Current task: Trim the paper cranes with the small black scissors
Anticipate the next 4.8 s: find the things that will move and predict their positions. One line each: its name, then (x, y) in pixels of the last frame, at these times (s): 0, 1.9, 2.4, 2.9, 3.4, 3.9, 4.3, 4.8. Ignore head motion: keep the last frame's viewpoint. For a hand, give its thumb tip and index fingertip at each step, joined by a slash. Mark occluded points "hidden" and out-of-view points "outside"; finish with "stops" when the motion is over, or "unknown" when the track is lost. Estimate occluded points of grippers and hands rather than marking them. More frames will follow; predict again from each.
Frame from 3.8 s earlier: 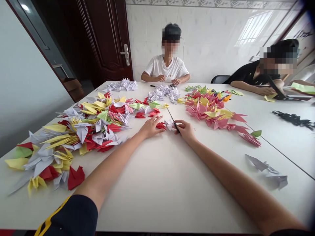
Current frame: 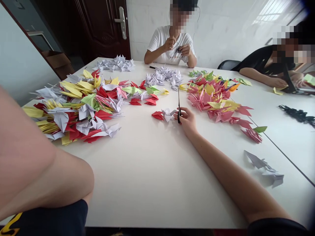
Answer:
white paper crane: (169, 115) (169, 115) (169, 115) (168, 116) (167, 119) (166, 119) (164, 118) (158, 114)
red paper crane: (158, 115) (158, 115) (158, 115) (160, 118) (158, 119) (157, 118) (157, 119) (152, 114)
right hand: (173, 114)/(177, 110) (173, 115)/(176, 110) (173, 115)/(175, 110) (173, 115)/(175, 110) (171, 118)/(175, 113) stops

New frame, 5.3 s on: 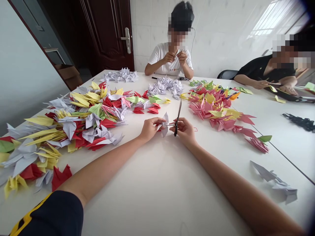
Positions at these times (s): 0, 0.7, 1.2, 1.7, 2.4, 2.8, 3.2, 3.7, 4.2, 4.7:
left hand: (164, 126)/(165, 122) (167, 125)/(166, 125) (167, 126)/(167, 125) (166, 126)/(167, 125) (162, 126)/(166, 129) stops

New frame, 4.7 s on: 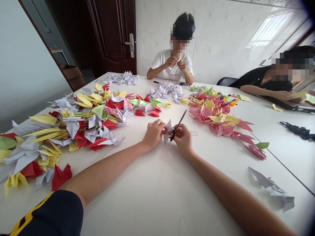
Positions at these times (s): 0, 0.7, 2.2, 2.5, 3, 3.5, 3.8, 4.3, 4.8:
small black scissors: (178, 126) (178, 125) (173, 133) (175, 131) (175, 130) (187, 127) (181, 128) (178, 131) (178, 133)
left hand: (163, 130)/(166, 132) (161, 130)/(165, 131) (161, 130)/(164, 132) (160, 130)/(164, 132) (160, 130)/(164, 131) (170, 130)/(167, 123) (167, 128)/(167, 127) (165, 128)/(167, 131) (170, 128)/(169, 124)
right hand: (168, 134)/(175, 130) (168, 133)/(175, 130) (170, 134)/(172, 132) (170, 133)/(173, 131) (170, 133)/(173, 131) (175, 130)/(181, 128) (174, 131)/(178, 129) stops

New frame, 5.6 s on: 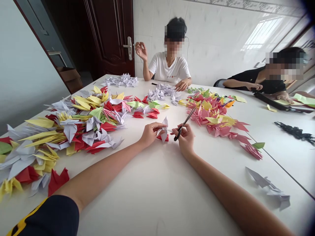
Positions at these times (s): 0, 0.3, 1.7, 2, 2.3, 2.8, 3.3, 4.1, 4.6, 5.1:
small black scissors: (183, 125) (184, 125) (172, 129) (174, 127) (175, 127) (164, 131) (164, 132) (165, 134) stops
white paper crane: (164, 130) (164, 130) (166, 134) (167, 133) (163, 130) (156, 119) (153, 122) (149, 118) stops
left hand: (166, 131)/(167, 126) (167, 132)/(167, 127) (166, 130)/(165, 126) (166, 129)/(164, 125) (162, 124)/(161, 123) (153, 125)/(156, 115) (157, 126)/(156, 117) (149, 122)/(152, 118) (147, 124)/(153, 119) (145, 125)/(152, 119)
right hand: (173, 130)/(179, 129) (173, 130)/(179, 127) (165, 137)/(170, 132) (167, 135)/(171, 131) (168, 132)/(173, 128) (167, 139)/(169, 136) (166, 140)/(169, 138) (164, 139)/(168, 138) stops

